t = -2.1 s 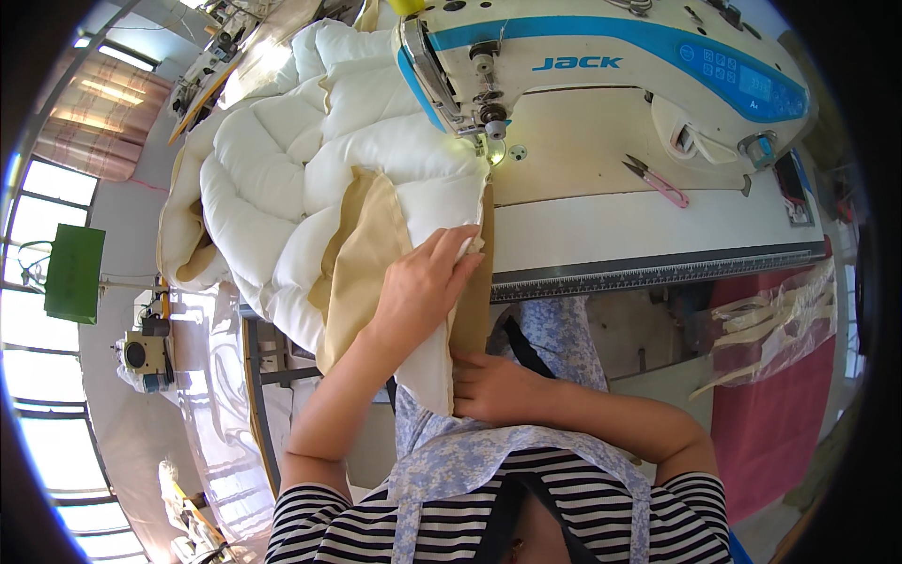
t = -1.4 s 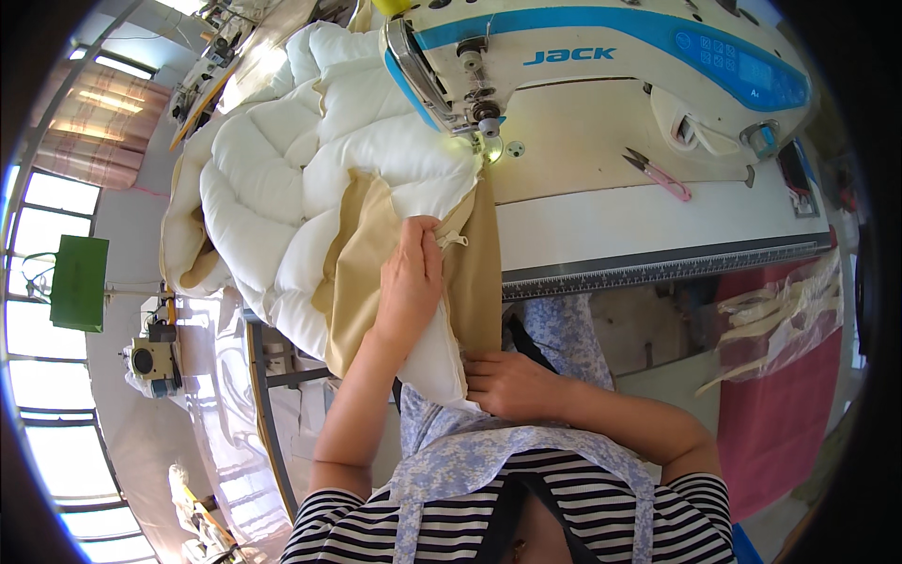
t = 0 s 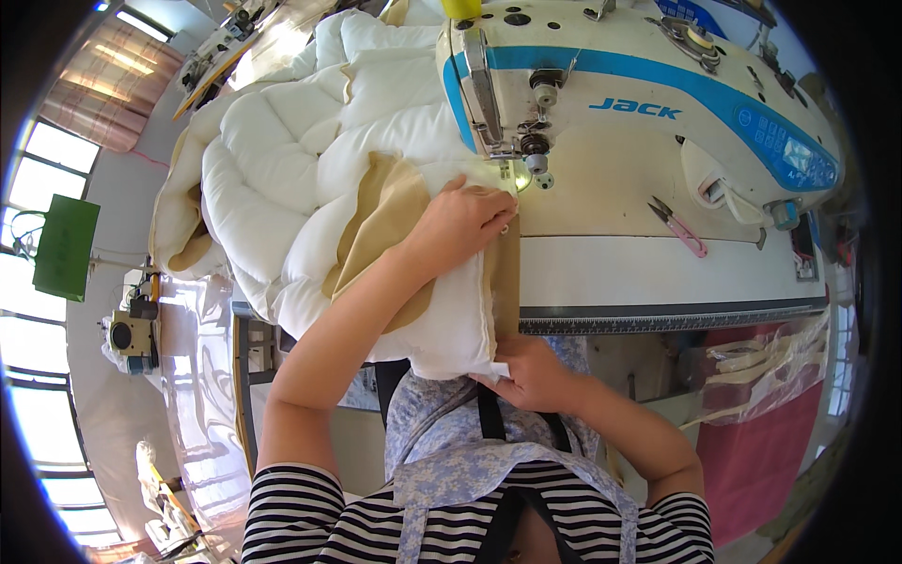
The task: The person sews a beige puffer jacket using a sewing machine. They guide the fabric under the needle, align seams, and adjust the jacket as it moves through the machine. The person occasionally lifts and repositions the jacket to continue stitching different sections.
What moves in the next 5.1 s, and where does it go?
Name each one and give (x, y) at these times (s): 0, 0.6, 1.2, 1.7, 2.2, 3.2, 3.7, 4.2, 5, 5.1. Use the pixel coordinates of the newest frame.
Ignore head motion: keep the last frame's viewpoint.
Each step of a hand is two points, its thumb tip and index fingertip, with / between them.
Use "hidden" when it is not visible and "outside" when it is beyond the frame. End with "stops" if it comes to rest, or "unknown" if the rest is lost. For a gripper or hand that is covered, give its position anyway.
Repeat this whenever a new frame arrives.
beige puffer jacket with white padding: (345, 195) (346, 194) (347, 193) (346, 186) (342, 198) (330, 169) (333, 167) (336, 158) stops
left hand: (502, 219)/(507, 211) (403, 333)/(412, 318) (355, 321)/(379, 299) (394, 243)/(412, 239) (395, 364)/(401, 374) (419, 208)/(437, 196) (416, 206)/(432, 194) (411, 204)/(428, 193) (418, 201)/(435, 190) (422, 198)/(438, 187)
right hand: (480, 383)/(471, 366) (491, 366)/(475, 361) (486, 358)/(468, 353) (487, 361)/(467, 347) (486, 362)/(464, 345) (478, 366)/(469, 349) (527, 349)/(526, 315) (512, 318)/(504, 301) (512, 286)/(504, 275) (510, 288)/(503, 278)

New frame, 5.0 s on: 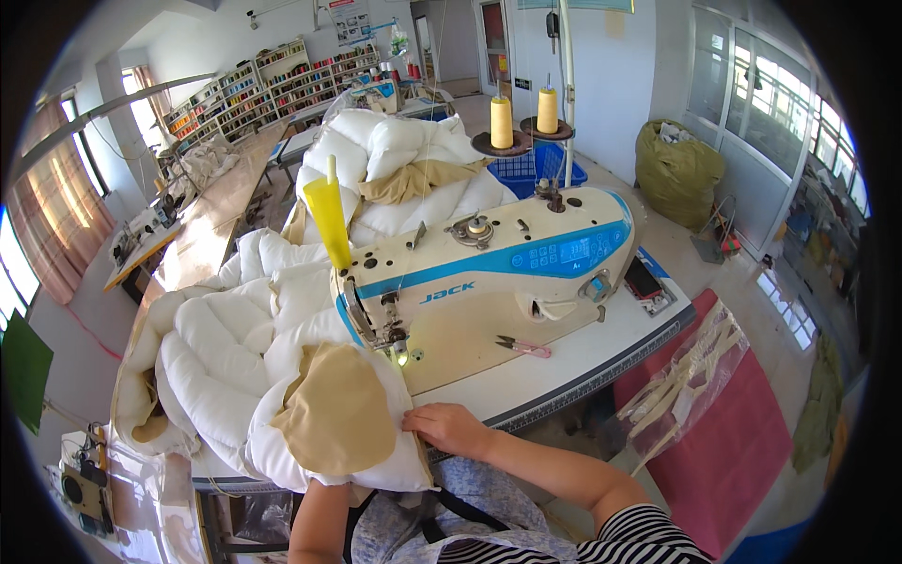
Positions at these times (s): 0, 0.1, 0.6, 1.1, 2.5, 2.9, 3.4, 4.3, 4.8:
beige puffer jacket with white padding: (271, 358) (266, 355) (266, 358) (267, 362) (258, 380) (257, 375) (257, 373) (261, 372) (280, 379)
left hand: (333, 389)/(343, 379) (335, 386)/(345, 376) (343, 377)/(353, 368) (338, 381)/(348, 372) (362, 388)/(370, 379) (365, 377)/(372, 368) (363, 375)/(370, 366) (355, 374)/(362, 366) (324, 430)/(329, 426)
right hand: (416, 433)/(407, 426) (415, 435)/(407, 428) (418, 435)/(406, 429) (419, 434)/(409, 428) (431, 426)/(417, 426) (430, 427)/(417, 426) (438, 435)/(433, 426) (443, 474)/(435, 468) (426, 505)/(425, 496)

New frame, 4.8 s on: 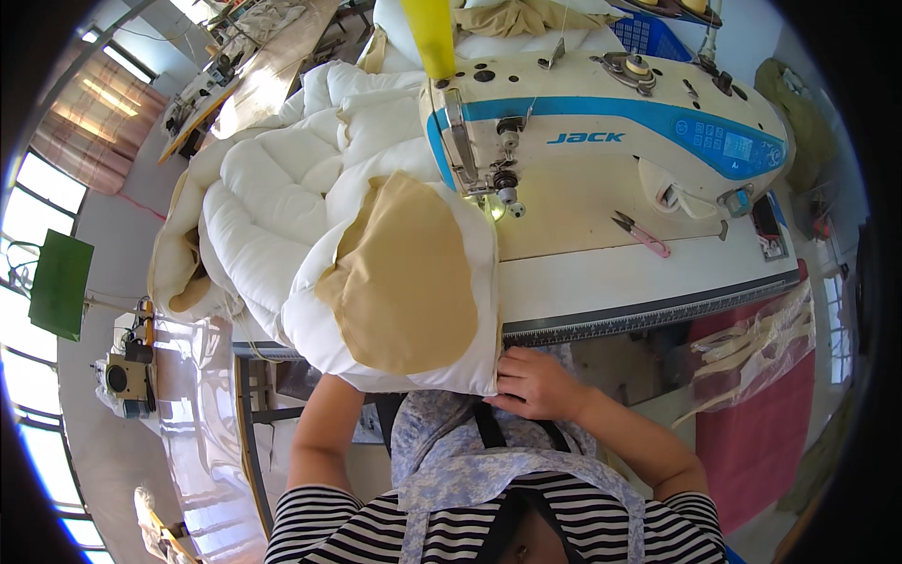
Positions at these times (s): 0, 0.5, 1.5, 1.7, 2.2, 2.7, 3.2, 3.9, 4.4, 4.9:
left hand: (387, 287)/(394, 282) (432, 288)/(451, 254) (465, 277)/(468, 265) (483, 292)/(487, 285) (488, 289)/(488, 282) (480, 246)/(483, 240) (482, 285)/(471, 277) (482, 282)/(492, 270) (450, 260)/(458, 247) (456, 284)/(460, 261)
right hand: (490, 400)/(492, 388) (483, 399)/(485, 387) (488, 375)/(479, 362) (489, 380)/(487, 371) (492, 382)/(482, 367) (478, 337)/(480, 319) (480, 357)/(477, 340) (486, 341)/(494, 333) (480, 295)/(489, 292) (495, 291)/(496, 283)

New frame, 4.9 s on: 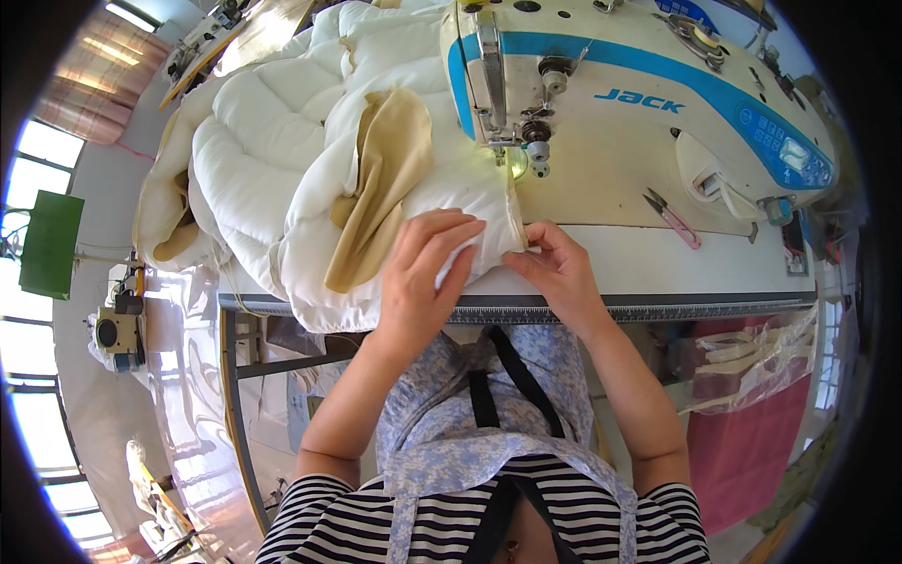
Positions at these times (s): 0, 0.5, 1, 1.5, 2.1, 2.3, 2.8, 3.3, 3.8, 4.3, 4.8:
left hand: (463, 247)/(470, 220) (501, 257)/(495, 232) (506, 246)/(499, 233) (474, 230)/(469, 223) (461, 220)/(456, 214) (463, 219)/(457, 214) (486, 242)/(495, 208) (483, 256)/(497, 238) (478, 220)/(494, 190) (488, 206)/(488, 189) (489, 199)/(484, 185)
right hand: (506, 259)/(508, 249) (515, 254)/(516, 242) (519, 248)/(520, 234) (498, 236)/(500, 228) (486, 217)/(487, 206) (489, 209)/(490, 191) (527, 232)/(522, 222) (529, 258)/(521, 247) (521, 212)/(513, 202) (518, 202)/(516, 191) (505, 202)/(519, 183)

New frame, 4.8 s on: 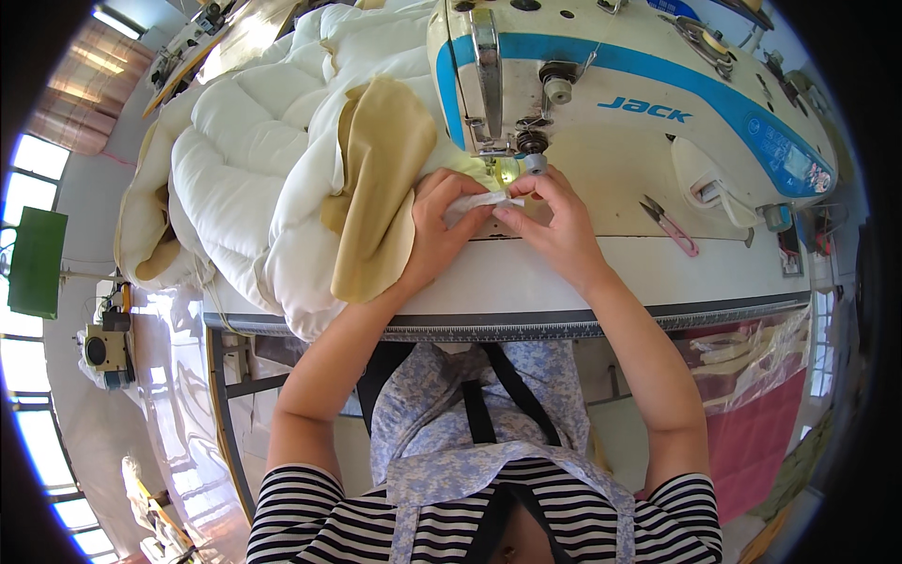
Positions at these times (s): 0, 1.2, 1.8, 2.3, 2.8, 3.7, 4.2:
beige puffer jacket with white padding: (302, 169) (303, 168) (305, 158) (315, 148) (319, 147) (303, 158) (302, 160)
left hand: (482, 210)/(476, 196) (491, 200)/(487, 187) (473, 186)/(469, 182) (463, 189)/(459, 185) (462, 193)/(457, 189) (480, 209)/(479, 187) (464, 240)/(490, 216)
right hand: (499, 213)/(512, 193) (503, 198)/(509, 189) (489, 194)/(504, 185) (498, 205)/(516, 188) (484, 195)/(491, 194) (502, 197)/(506, 187) (522, 230)/(513, 219)

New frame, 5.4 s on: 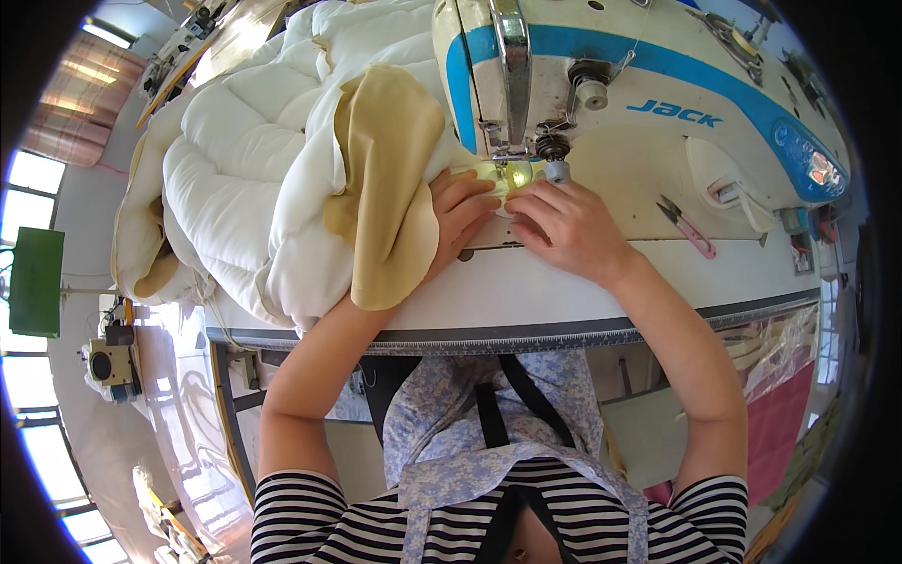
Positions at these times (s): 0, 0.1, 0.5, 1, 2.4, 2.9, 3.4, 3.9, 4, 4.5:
beige puffer jacket with white padding: (296, 165) (297, 165) (294, 166) (296, 162) (283, 151) (255, 214) (294, 272) (266, 301) (238, 326) (248, 336)
left hand: (481, 217)/(490, 201) (481, 215)/(488, 201) (471, 228)/(491, 209) (469, 216)/(496, 192) (457, 154)/(451, 118) (279, 334)/(271, 327) (291, 399)/(277, 382) (216, 453)/(202, 437) (162, 429)/(150, 418) (86, 277)/(80, 279)
right hand: (520, 225)/(521, 214) (517, 223)/(519, 211) (527, 224)/(521, 213) (537, 210)/(522, 195) (571, 183)/(554, 176) (419, 201)/(383, 173) (233, 393)/(218, 366) (199, 214)/(199, 174) (163, 192)/(180, 168) (381, 424)/(360, 384)

